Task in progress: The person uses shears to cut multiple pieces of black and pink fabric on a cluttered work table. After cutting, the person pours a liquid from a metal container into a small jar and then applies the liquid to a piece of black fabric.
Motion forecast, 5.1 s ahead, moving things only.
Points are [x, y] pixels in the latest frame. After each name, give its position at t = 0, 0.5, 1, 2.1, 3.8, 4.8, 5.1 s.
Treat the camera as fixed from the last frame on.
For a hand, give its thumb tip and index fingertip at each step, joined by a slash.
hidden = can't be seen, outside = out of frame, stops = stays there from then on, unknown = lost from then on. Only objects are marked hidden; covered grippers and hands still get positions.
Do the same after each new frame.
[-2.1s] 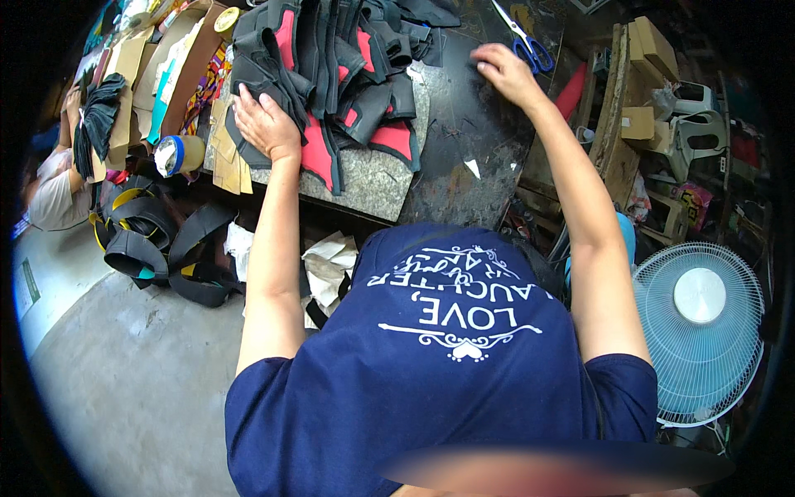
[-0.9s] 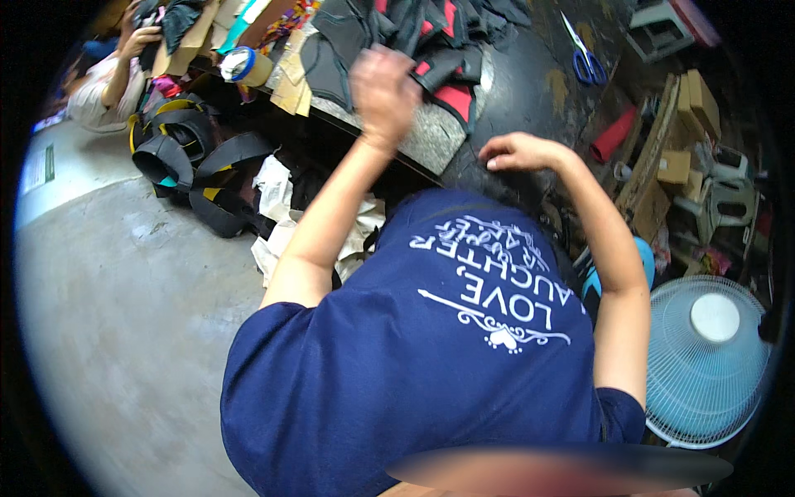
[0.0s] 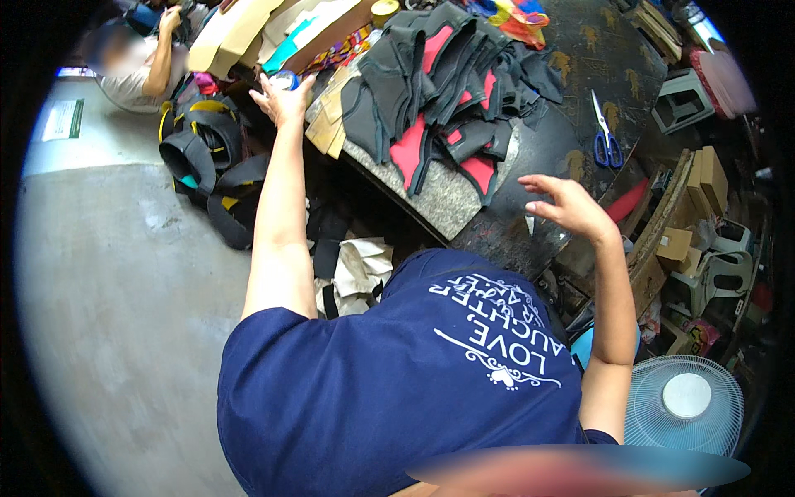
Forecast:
clear plastic glue jar: [289, 88] [466, 150] [537, 153] [539, 160] stops
blue jar lid with white paper: [283, 81] [435, 126] [526, 127] [549, 151] stops
blue-handled shears: [604, 134] [604, 134] [604, 134] [603, 132] [602, 155] [584, 154] [583, 165]
left hand: [312, 80]/[259, 75] [453, 165]/[440, 104] [548, 142]/[529, 114] [462, 88]/[451, 63] [410, 112]/[373, 90] [423, 111]/[386, 91] [394, 129]/[354, 109]
right hand: [529, 208]/[524, 181] [520, 206]/[533, 135] [519, 171]/[553, 119] [600, 151]/[612, 142] [597, 161]/[600, 174] [582, 167]/[597, 167] [586, 171]/[597, 167]

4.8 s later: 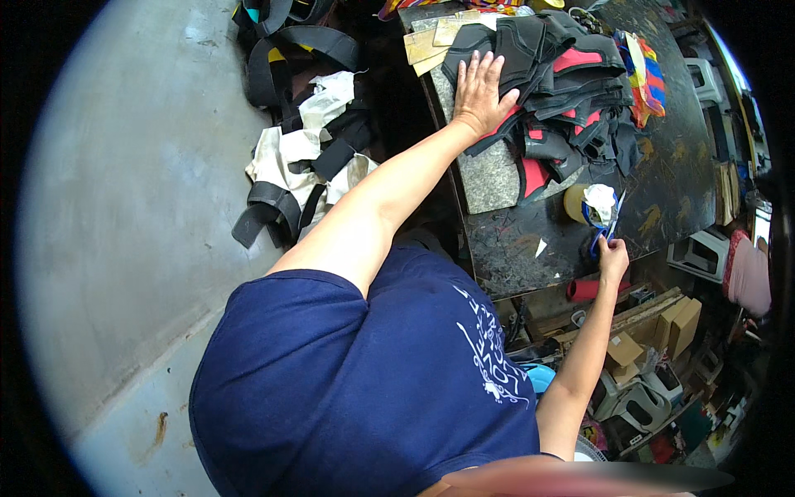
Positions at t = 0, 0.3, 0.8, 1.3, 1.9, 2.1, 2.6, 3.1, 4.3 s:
clear plastic glue jar: [581, 204] [581, 204] [581, 204] [581, 204] [581, 204] [581, 204] [581, 204] [581, 204] [567, 236]
blue jar lid with white paper: [600, 204] [600, 204] [600, 204] [600, 204] [600, 204] [600, 204] [600, 204] [600, 204] [577, 218]
blue-handled shears: [611, 227] [606, 234] [600, 234] [607, 228] [598, 231] stops
left hand: [519, 95]/[501, 57] [493, 90]/[475, 48] [360, 236]/[370, 217] [416, 149]/[413, 121] [501, 130]/[502, 86] [505, 131]/[506, 87] [512, 133]/[511, 86] [509, 131]/[510, 85] [588, 225]/[593, 213]
right hand: [600, 235]/[612, 245] [602, 240]/[612, 245] [602, 241]/[610, 243] [593, 240]/[601, 240] [588, 237]/[601, 237] [586, 236]/[599, 236] [583, 241]/[599, 241] [444, 262]/[471, 228] [547, 223]/[593, 233]

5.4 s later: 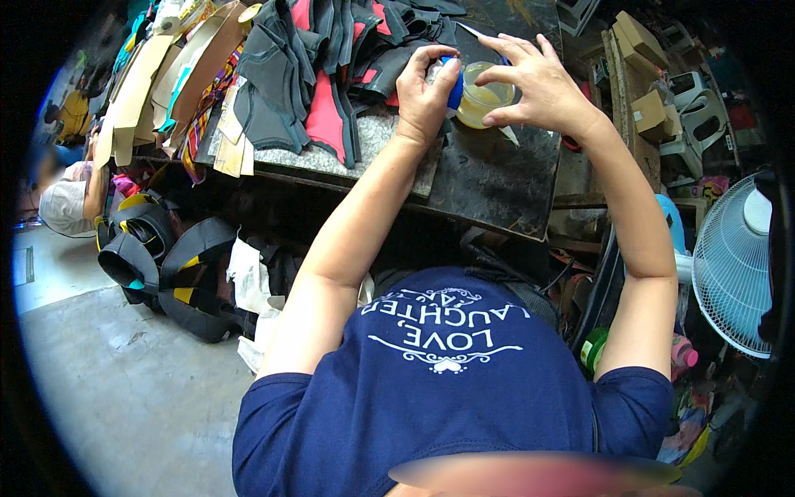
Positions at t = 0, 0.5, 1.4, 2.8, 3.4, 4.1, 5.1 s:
clear plastic glue jar: [483, 96] [482, 97] [511, 133] [505, 120] [503, 122] [509, 130] [509, 125]
blue jar lid with white paper: [451, 84] [439, 111] [408, 125] stops
left hand: [454, 64]/[451, 53] [459, 123]/[442, 86] [524, 168]/[509, 103] [518, 149]/[494, 83] [519, 147]/[501, 86] [515, 151]/[513, 101] [514, 153]/[509, 97]
right hand: [493, 117]/[487, 82] [490, 112]/[488, 75] [499, 113]/[510, 103] [558, 96]/[551, 92] [513, 109]/[509, 101] [523, 128]/[520, 122] [537, 138]/[525, 130]

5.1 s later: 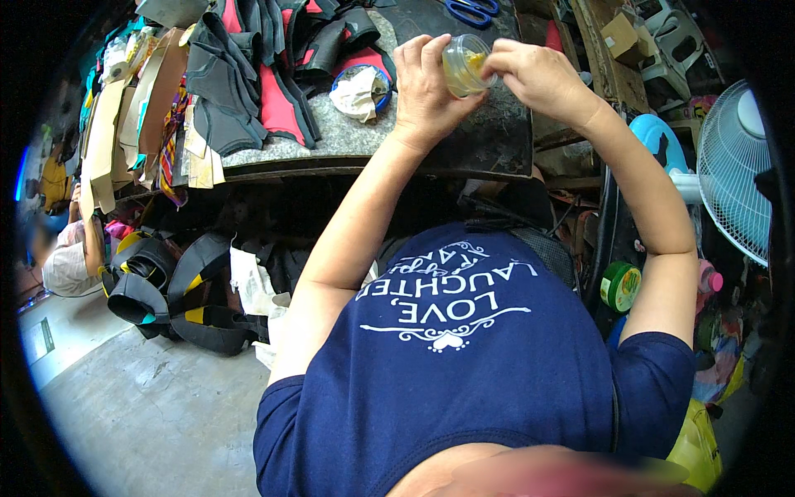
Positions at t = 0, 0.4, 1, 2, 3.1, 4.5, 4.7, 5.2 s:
clear plastic glue jar: [465, 66] [474, 79] [477, 78] [463, 58] [449, 52] [449, 52] [449, 52] [420, 18]
blue jar lid with white paper: [360, 92] [360, 92] [360, 92] [360, 92] [360, 92] [376, 100] [371, 99] [374, 106]
yellowish lump of dried glue: [476, 62] [484, 68] [495, 76] hidden [489, 48] [359, 74] stops
left hand: [479, 93]/[455, 37] [479, 105]/[470, 49] [481, 103]/[474, 48] [465, 91]/[428, 24] [462, 107]/[447, 60] [392, 119]/[353, 78] [389, 119]/[336, 73] [396, 136]/[354, 81]
right hand: [499, 73]/[485, 68] [495, 84]/[495, 75] [498, 87]/[498, 75] outside [489, 47]/[487, 47] [402, 94]/[385, 60] [466, 79]/outside [438, 57]/outside

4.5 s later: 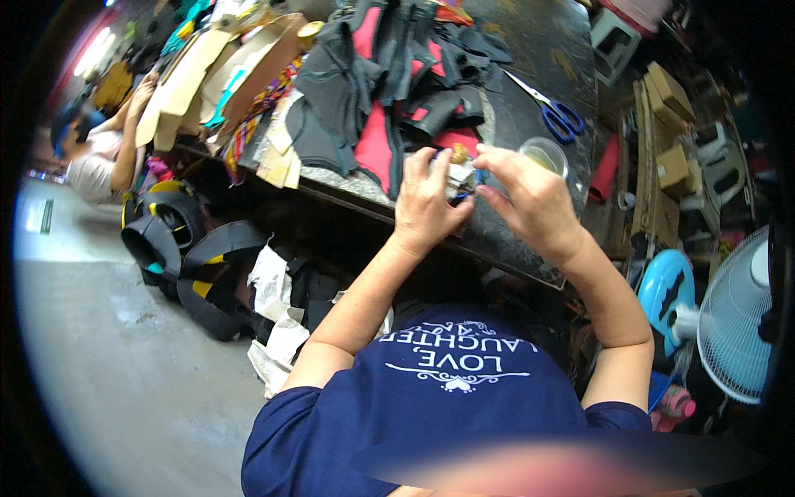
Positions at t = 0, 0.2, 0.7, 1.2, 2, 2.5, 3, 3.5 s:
clear plastic glue jar: [542, 160] [542, 160] [519, 113] stops
rectangular metal rubber cement can: hidden hidden hidden outside outside outside outside [626, 72]
left hand: [464, 199]/[448, 150] [462, 198]/[438, 141] [461, 214]/[450, 155] [469, 214]/[462, 161] outside outside unknown
right hand: [489, 187]/[488, 153] [540, 190]/[564, 120] [518, 154]/[536, 100] [533, 183]/[542, 135] [540, 163]/[546, 130] [545, 168]/[548, 137] [592, 66]/[587, 50] [681, 84]/[658, 67]

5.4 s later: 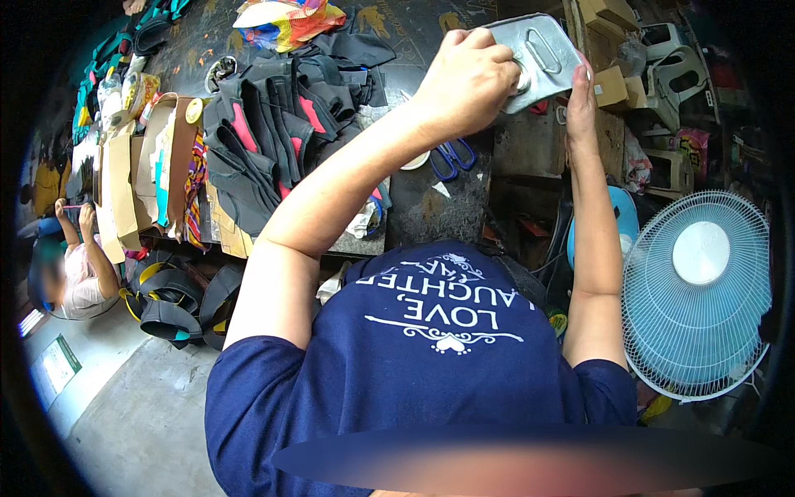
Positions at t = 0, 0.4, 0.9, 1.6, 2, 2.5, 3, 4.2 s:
rectangular metal rubber cement can: [522, 72] [523, 82] [521, 90] [505, 98] [503, 86] [518, 95] [491, 80] [453, 128]
small round metal cap: [514, 82] [512, 86] [509, 90] [508, 86] [479, 62] [448, 39] [416, 55] hidden
left hand: [507, 87]/[505, 78] [511, 93]/[505, 87] [496, 99]/[496, 88] [507, 86]/[505, 75] [348, 47]/[353, 45] [419, 47]/[425, 46] [378, 66]/[390, 60] [374, 155]/[371, 146]
right hand: [581, 67]/[573, 49] [548, 114]/[580, 47] [550, 112]/[582, 51] [520, 83]/[516, 72] [609, 51]/[566, 29] [525, 157]/[533, 115] [526, 99]/outside [491, 121]/[387, 67]

